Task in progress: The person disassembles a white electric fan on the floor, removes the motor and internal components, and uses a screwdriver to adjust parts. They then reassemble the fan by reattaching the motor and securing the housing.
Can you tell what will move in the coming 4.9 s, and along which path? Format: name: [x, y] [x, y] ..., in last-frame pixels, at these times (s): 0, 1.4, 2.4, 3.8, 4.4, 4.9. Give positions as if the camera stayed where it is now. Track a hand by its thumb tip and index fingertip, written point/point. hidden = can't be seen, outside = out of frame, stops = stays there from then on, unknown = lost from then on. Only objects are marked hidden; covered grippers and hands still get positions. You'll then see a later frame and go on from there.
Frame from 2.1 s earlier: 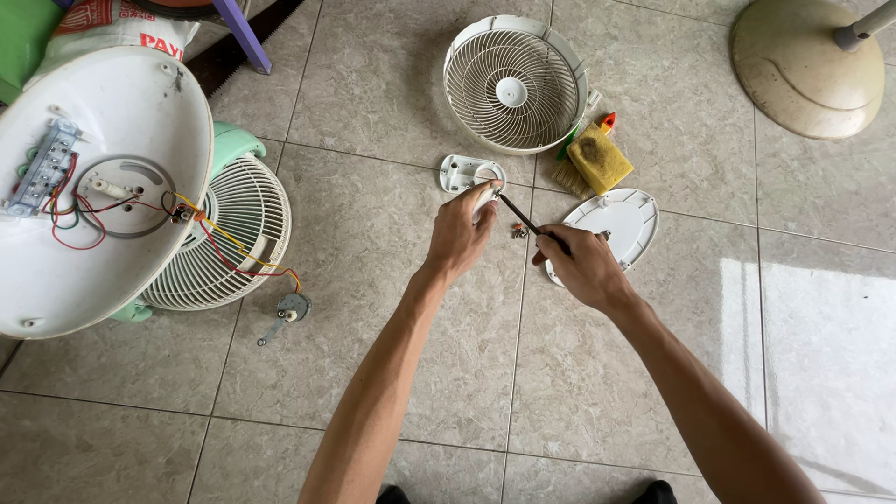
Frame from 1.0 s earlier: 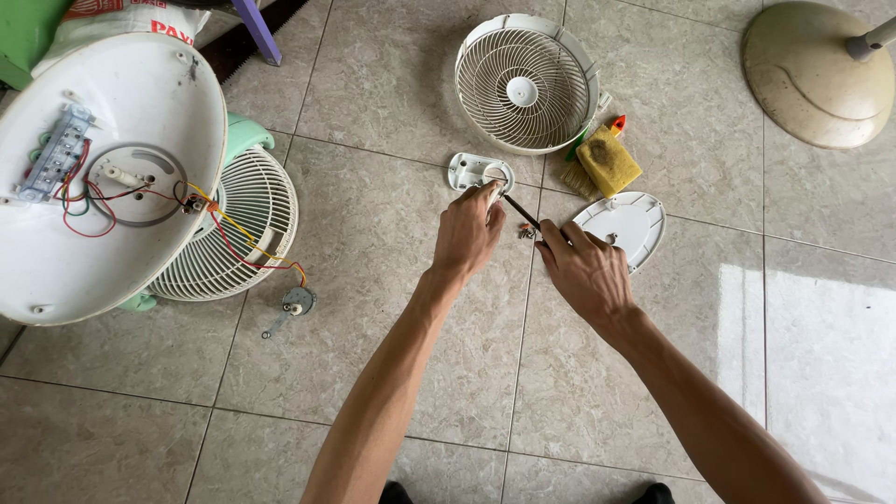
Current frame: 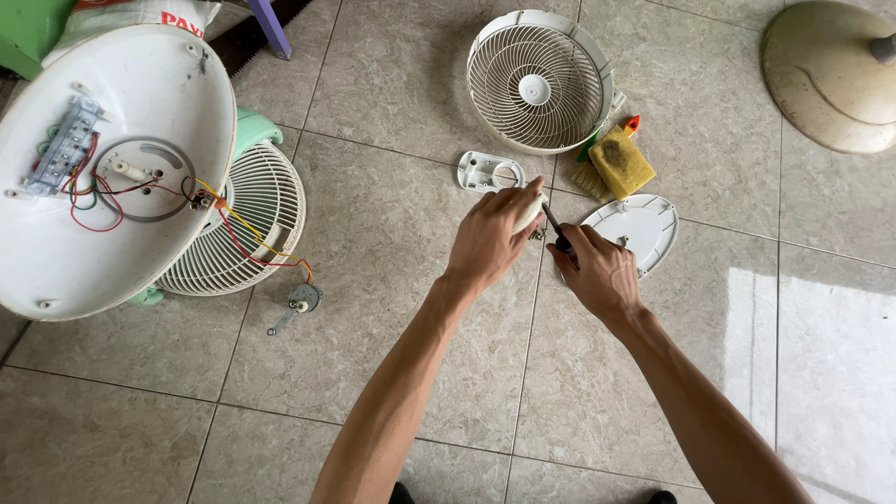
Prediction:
red and black screwdriver: [561, 239] [572, 244] [568, 240] [613, 235] [633, 291] [623, 250]
small white plastic disc: [529, 213] [519, 202] [536, 220] [598, 212] [604, 213] [540, 219]
left hand: [543, 218]/[542, 174] [523, 207]/[529, 191] [541, 218]/[550, 202] [609, 199]/[601, 206] [614, 204]/[603, 215] [550, 211]/[561, 209]
right hand: [551, 248]/[560, 233] [547, 258]/[563, 226] [573, 249]/[560, 230] [614, 236]/[605, 237] [613, 241]/[598, 259] [655, 213]/[641, 214]

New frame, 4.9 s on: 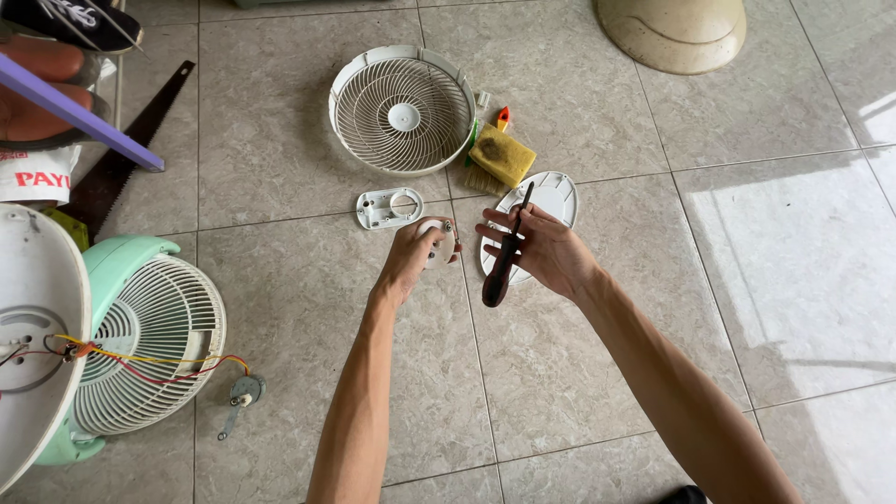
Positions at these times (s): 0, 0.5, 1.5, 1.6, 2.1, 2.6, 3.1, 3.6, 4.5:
red and black screwdriver: [507, 252] [453, 237] [393, 261] [393, 261] [393, 261] [393, 261] [393, 261] [393, 261] [393, 252]
small white plastic disc: [437, 242] [402, 232] [347, 262] [344, 253] [335, 262] [350, 253] [393, 190] [343, 226] [329, 218]
left hand: [441, 233]/[455, 226] [403, 228]/[402, 215] [333, 263]/[326, 255] [327, 255]/[322, 246] [318, 268]/[315, 260] [332, 284]/[327, 270] [390, 271]/[366, 244] [370, 285]/[339, 255] [372, 291]/[354, 249]
right hand: [524, 208]/[513, 213] [465, 197]/[444, 203] [401, 169]/[364, 198] [417, 153]/[358, 188] [400, 155]/[336, 201] [359, 241]/[357, 244] [402, 187]/[400, 181] [349, 216]/[350, 204] [388, 253]/[391, 231]

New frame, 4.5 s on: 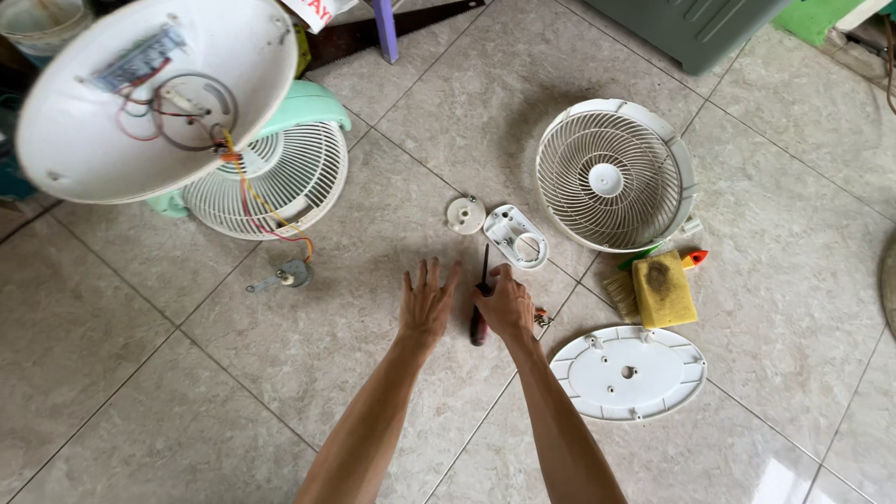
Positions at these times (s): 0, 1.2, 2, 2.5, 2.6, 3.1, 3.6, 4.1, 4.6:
red and black screwdriver: [482, 297] [183, 209] [180, 111] [137, 78] [125, 74] [97, 64] [70, 56] [88, 72] hidden
left hand: [435, 307]/[454, 262] [143, 223]/[134, 198] [93, 130]/[92, 108] [150, 142]/[152, 135] [148, 137]/[149, 141] [150, 130]/[145, 93] [162, 146]/[161, 114] [156, 139]/[166, 117] [147, 136]/[168, 117]
right hand: [477, 292]/[496, 277] [199, 231]/[219, 202] [208, 133]/[225, 112] [179, 99]/[181, 83] [166, 93]/[174, 83] [149, 77]/[167, 66] [127, 65]/[153, 66] [145, 79]/[163, 74] [132, 101]/[146, 109]

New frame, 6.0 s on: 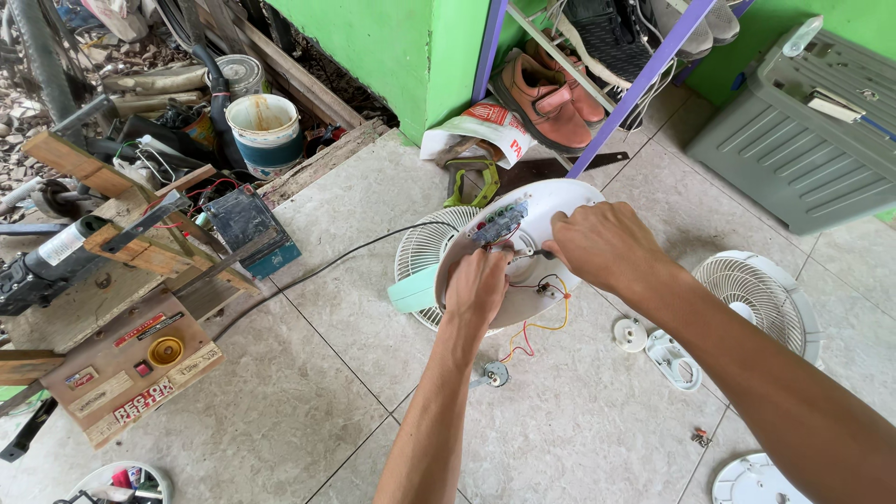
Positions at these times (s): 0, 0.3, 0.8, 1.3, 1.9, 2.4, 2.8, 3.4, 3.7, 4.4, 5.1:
red and black screwdriver: [546, 253] [538, 250] [555, 246] [563, 245] [572, 241] [592, 238] [591, 232] [590, 228] [590, 228] [599, 226] [585, 233]
left hand: [501, 276]/[509, 257] [503, 276]/[512, 256] [504, 278]/[513, 256] [504, 276]/[512, 255] [547, 255]/[542, 233] [558, 259]/[551, 233] [558, 254]/[554, 225] [552, 249]/[548, 230] [569, 252]/[556, 212] [559, 244]/[549, 222] [552, 261]/[547, 216]
right hand: [549, 253]/[570, 232] [547, 250]/[573, 226] [554, 244]/[579, 224] [556, 228]/[588, 204] [542, 242]/[557, 182] [565, 250]/[574, 200] [569, 241]/[573, 201] [559, 243]/[578, 193] [564, 237]/[579, 183] [548, 230]/[578, 176] [551, 246]/[564, 203]

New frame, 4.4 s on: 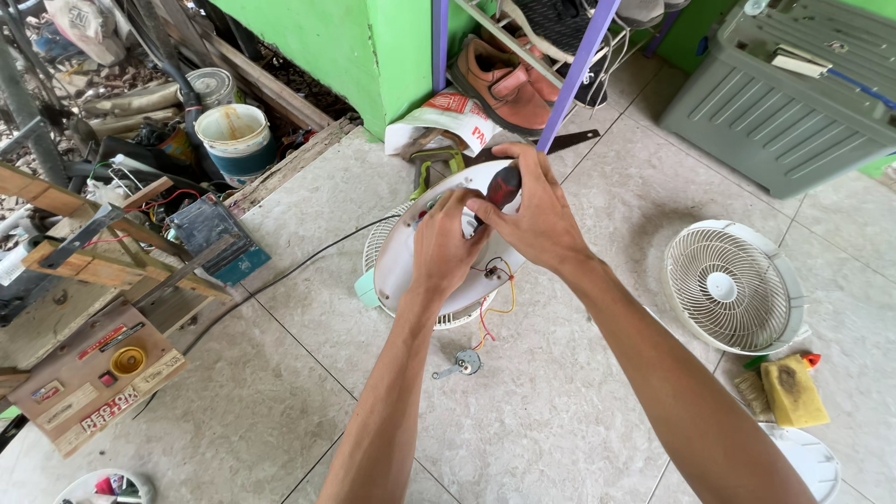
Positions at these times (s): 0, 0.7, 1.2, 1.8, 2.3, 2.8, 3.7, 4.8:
red and black screwdriver: [496, 195] [492, 198] [532, 196] [601, 283] [655, 382] [639, 410] [623, 383] [623, 383]
left hand: [492, 221]/[480, 200] [487, 239]/[479, 194] [477, 245]/[477, 240] [593, 248]/[582, 254] [643, 393]/[652, 359] [630, 428]/[647, 382] [624, 341]/[632, 321] [443, 280]/[440, 252]
right hand: [476, 208]/[498, 150] [483, 223]/[493, 180] [536, 204]/[552, 181] [627, 321]/[622, 310] [669, 404]/[671, 398] [667, 437]/[681, 425] [638, 347]/[646, 322] [490, 271]/[490, 251]

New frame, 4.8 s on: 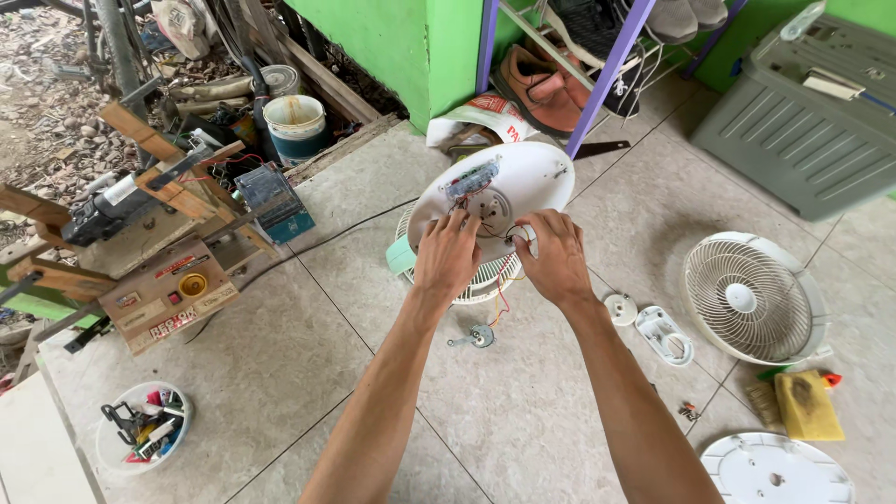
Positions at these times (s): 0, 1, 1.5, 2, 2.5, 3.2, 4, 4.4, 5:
tiny metal fastener: hidden hidden hidden hidden [545, 232] [417, 383] [335, 447] [323, 460] [326, 458]
left hand: [476, 247]/[476, 222] [471, 251]/[478, 227] [486, 245]/[484, 229] [492, 249]/[488, 230] [511, 275]/[509, 252] [416, 384]/[412, 383] outside/[311, 465] outside/[307, 461] outside/[310, 465]
right hand: [518, 241]/[519, 223] [497, 214]/[497, 204] [499, 224]/[501, 208] [512, 217]/[510, 209] [546, 225]/[545, 220] [419, 371]/[417, 364] [339, 447]/[338, 442] [328, 455]/[327, 449] [361, 449]/[343, 430]

